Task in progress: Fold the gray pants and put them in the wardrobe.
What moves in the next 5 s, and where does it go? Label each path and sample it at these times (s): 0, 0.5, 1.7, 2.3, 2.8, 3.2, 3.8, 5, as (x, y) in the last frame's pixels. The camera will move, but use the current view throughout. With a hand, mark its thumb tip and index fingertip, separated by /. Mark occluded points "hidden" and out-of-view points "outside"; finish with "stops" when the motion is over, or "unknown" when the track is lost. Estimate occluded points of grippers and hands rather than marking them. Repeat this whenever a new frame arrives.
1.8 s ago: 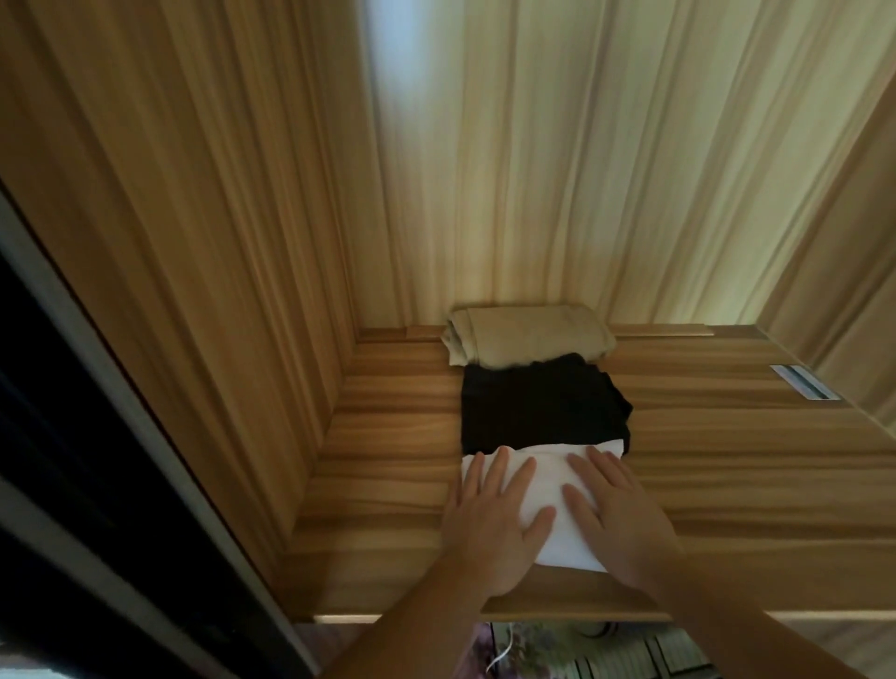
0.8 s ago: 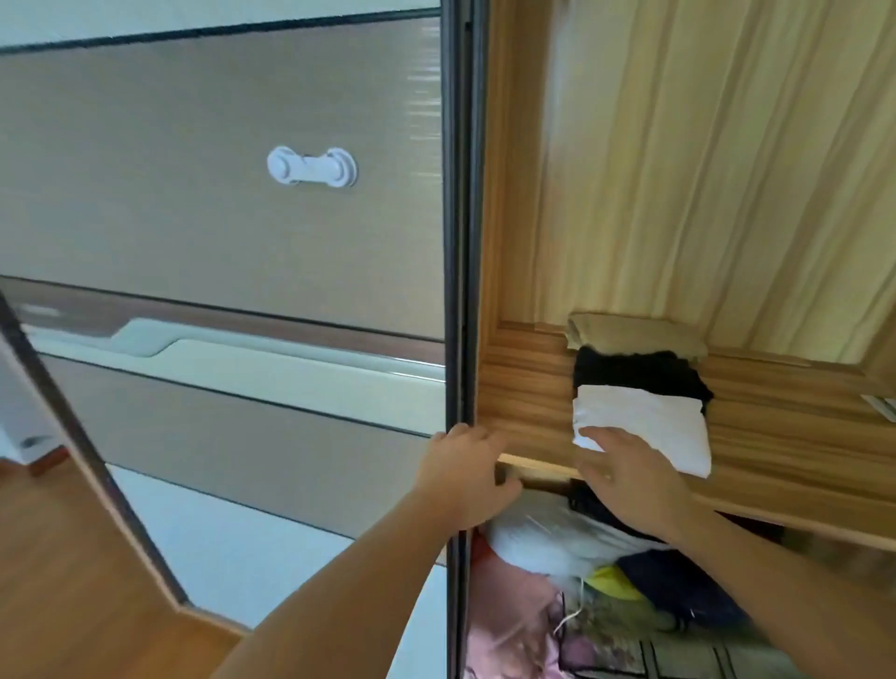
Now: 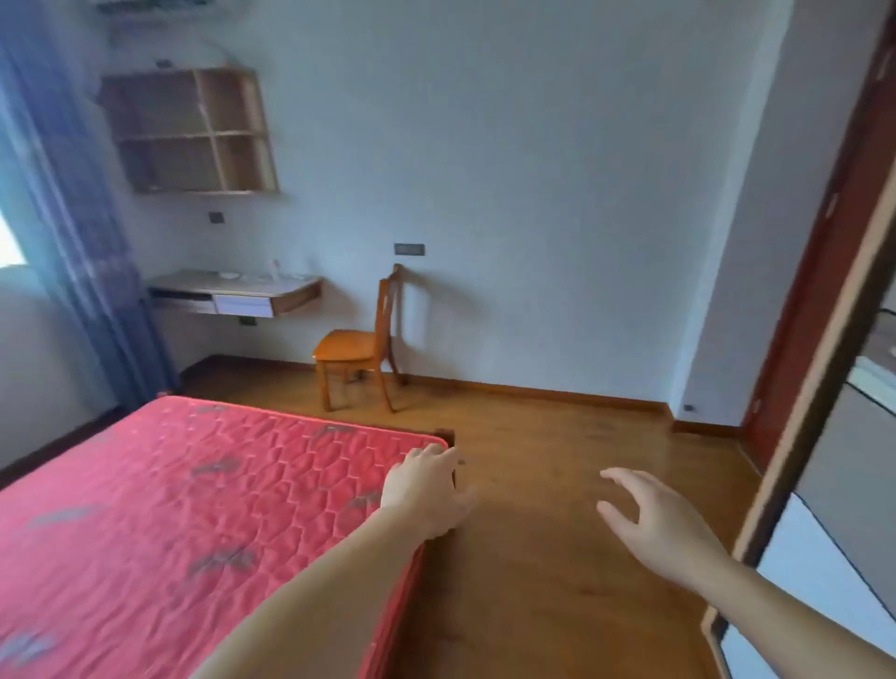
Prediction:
left hand: (478, 483)/(470, 453) (84, 667)/(52, 653) (319, 379)/(295, 379) (371, 309)/(355, 308) (369, 289)/(356, 289) (332, 283)/(320, 285) (234, 271)/(220, 273) outside
right hand: (598, 496)/(598, 464) (215, 560)/(209, 529) (339, 369)/(328, 362) (384, 302)/(377, 298) (383, 281)/(375, 278) (341, 275)/(333, 274) (238, 265)/(227, 264) outside

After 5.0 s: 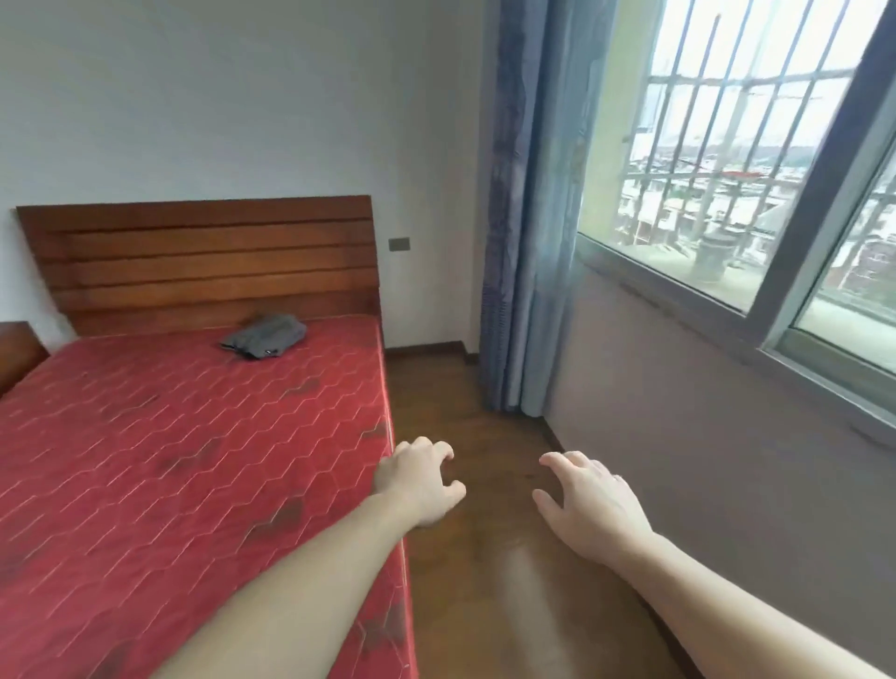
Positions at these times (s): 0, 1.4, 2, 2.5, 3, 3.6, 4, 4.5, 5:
gray pants: (266, 336) (266, 336) (266, 336) (266, 336) (270, 322) (247, 229) (257, 227) (277, 226) (264, 236)
left hand: (462, 479)/(454, 453) (337, 278)/(324, 278) (294, 282)/(283, 286) (295, 331)/(282, 334) (278, 318)/(261, 320) (233, 190)/(230, 202) (243, 188)/(244, 179) (284, 172)/(275, 176) (257, 200)/(255, 204)
right hand: (535, 484)/(539, 454) (362, 275)/(354, 271) (302, 284)/(298, 285) (292, 339)/(276, 334) (263, 299)/(266, 301) (230, 183)/(239, 181) (241, 184)/(227, 180) (266, 182)/(257, 176) (255, 180)/(249, 183)

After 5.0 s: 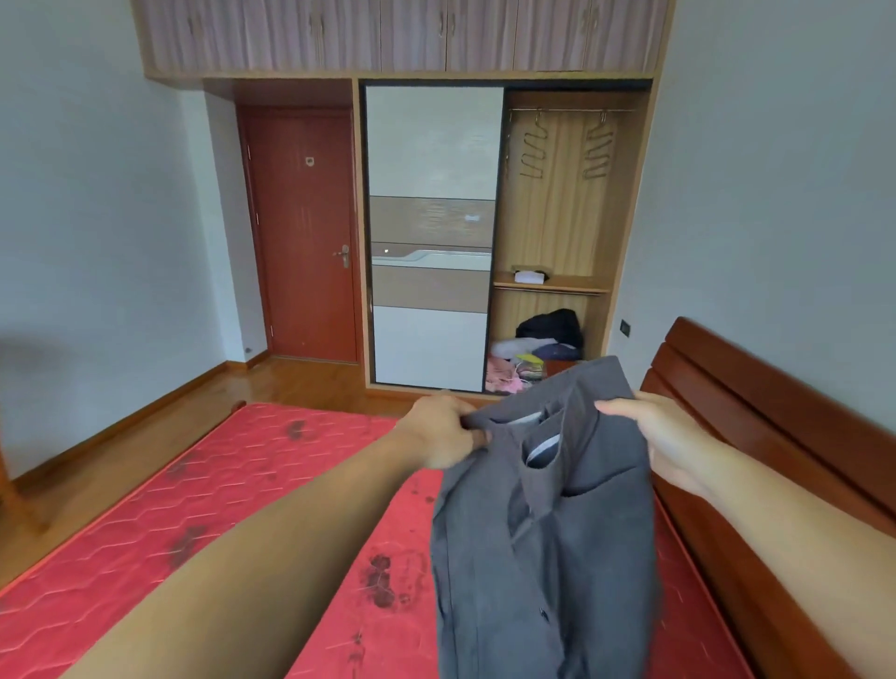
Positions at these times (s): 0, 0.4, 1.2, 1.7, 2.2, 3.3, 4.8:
gray pants: (549, 518) (511, 522) (507, 511) (531, 494) (533, 497) (520, 443) (562, 599)
left hand: (488, 435)/(487, 440) (497, 390)/(505, 401) (428, 394)/(406, 407) (506, 361)/(508, 373) (530, 409)/(545, 376) (487, 297)/(491, 300) (495, 473)/(505, 477)
right hand: (588, 406)/(579, 402) (497, 411)/(527, 395) (571, 422)/(582, 440) (553, 370)/(545, 336) (578, 373)/(565, 369) (648, 267)/(609, 304) (598, 473)/(591, 490)

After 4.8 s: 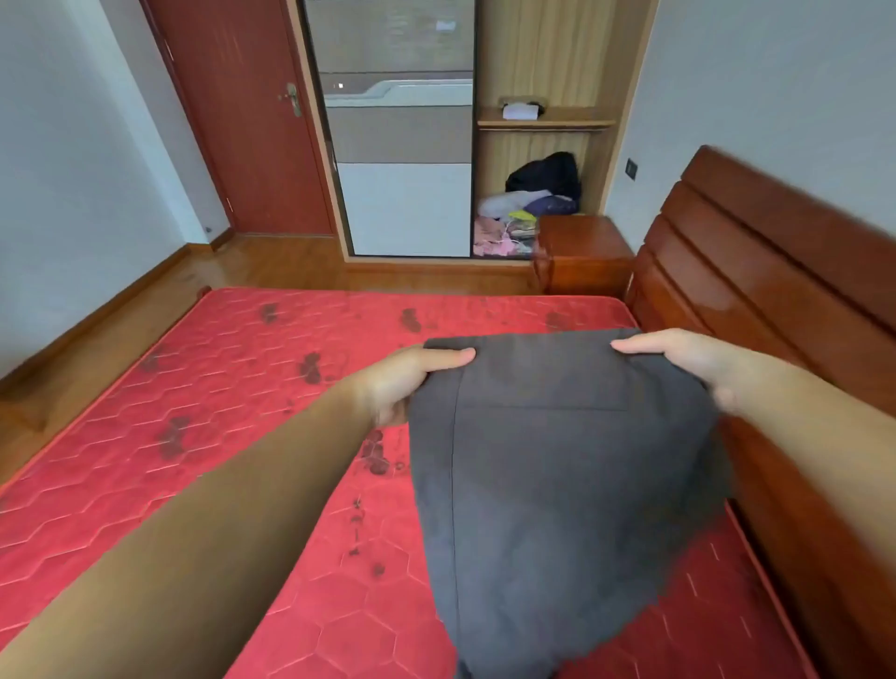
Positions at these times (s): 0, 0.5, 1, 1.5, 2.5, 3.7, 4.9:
gray pants: (553, 483) (484, 397) (482, 359) (506, 358) (530, 347) (526, 345) (564, 342)
left hand: (472, 361)/(485, 363) (443, 371)/(461, 363) (445, 301)/(457, 292) (461, 281)/(440, 265) (501, 293)/(490, 224) (480, 276)/(489, 246) (513, 291)/(521, 298)
right hand: (605, 350)/(594, 371) (550, 312)/(530, 333) (574, 282)/(561, 283) (579, 267)/(603, 263) (598, 250)/(587, 226) (607, 269)/(593, 238) (609, 265)/(600, 249)

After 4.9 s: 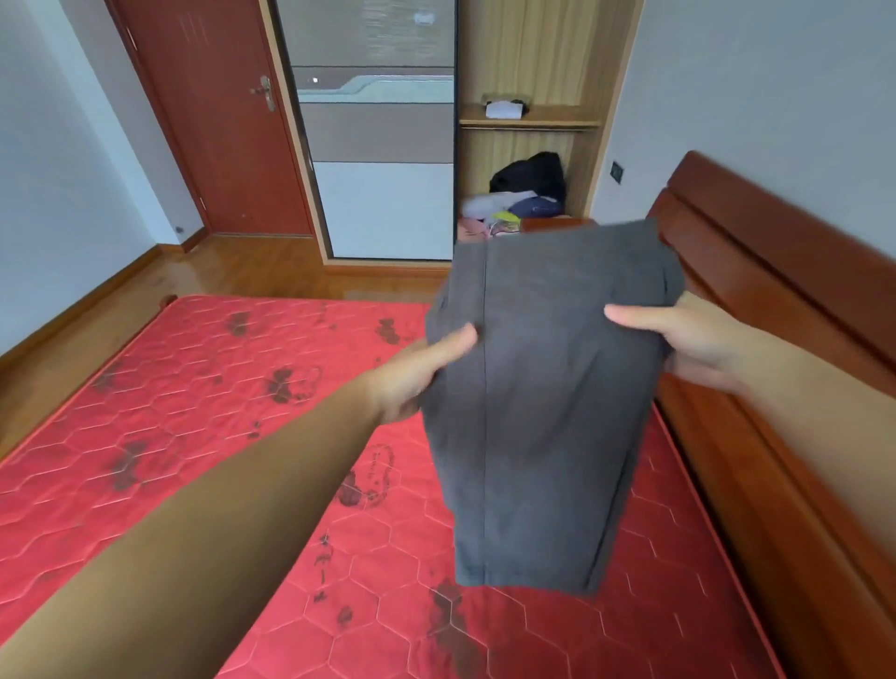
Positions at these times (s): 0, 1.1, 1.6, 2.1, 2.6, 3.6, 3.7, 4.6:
gray pants: (546, 399) (530, 434) (523, 386) (486, 404) (536, 393) (577, 361) (579, 364) (557, 384)
left hand: (485, 336)/(496, 342) (472, 399)/(476, 332) (517, 327)/(518, 314) (479, 360)/(485, 348) (461, 343)/(460, 250) (491, 306)/(475, 288) (487, 305)/(477, 290) (523, 348)/(533, 342)
right hand: (600, 308)/(590, 286) (587, 401)/(582, 361) (538, 300)/(562, 238) (540, 428)/(557, 425) (556, 365)/(590, 379) (653, 356)/(644, 343) (647, 351)/(650, 346) (672, 372)/(588, 402)

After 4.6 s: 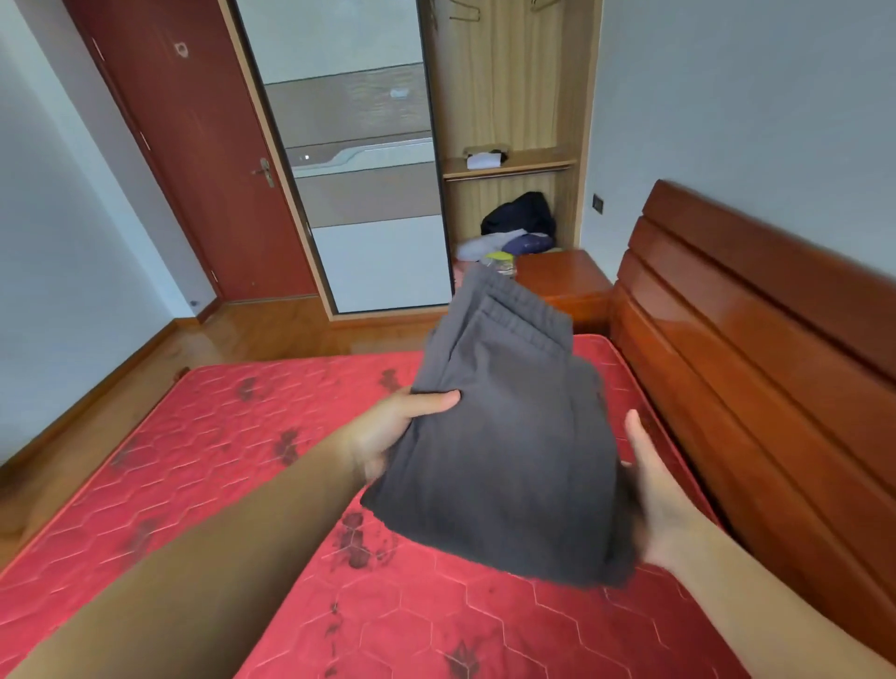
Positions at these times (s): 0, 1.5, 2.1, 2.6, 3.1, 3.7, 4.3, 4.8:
gray pants: (507, 441) (391, 486) outside hidden outside outside outside outside
left hand: (466, 411)/(480, 402) (320, 531)/(311, 415) outside unknown
right hand: (615, 419)/(544, 454) (434, 481)/(445, 453) outside unknown

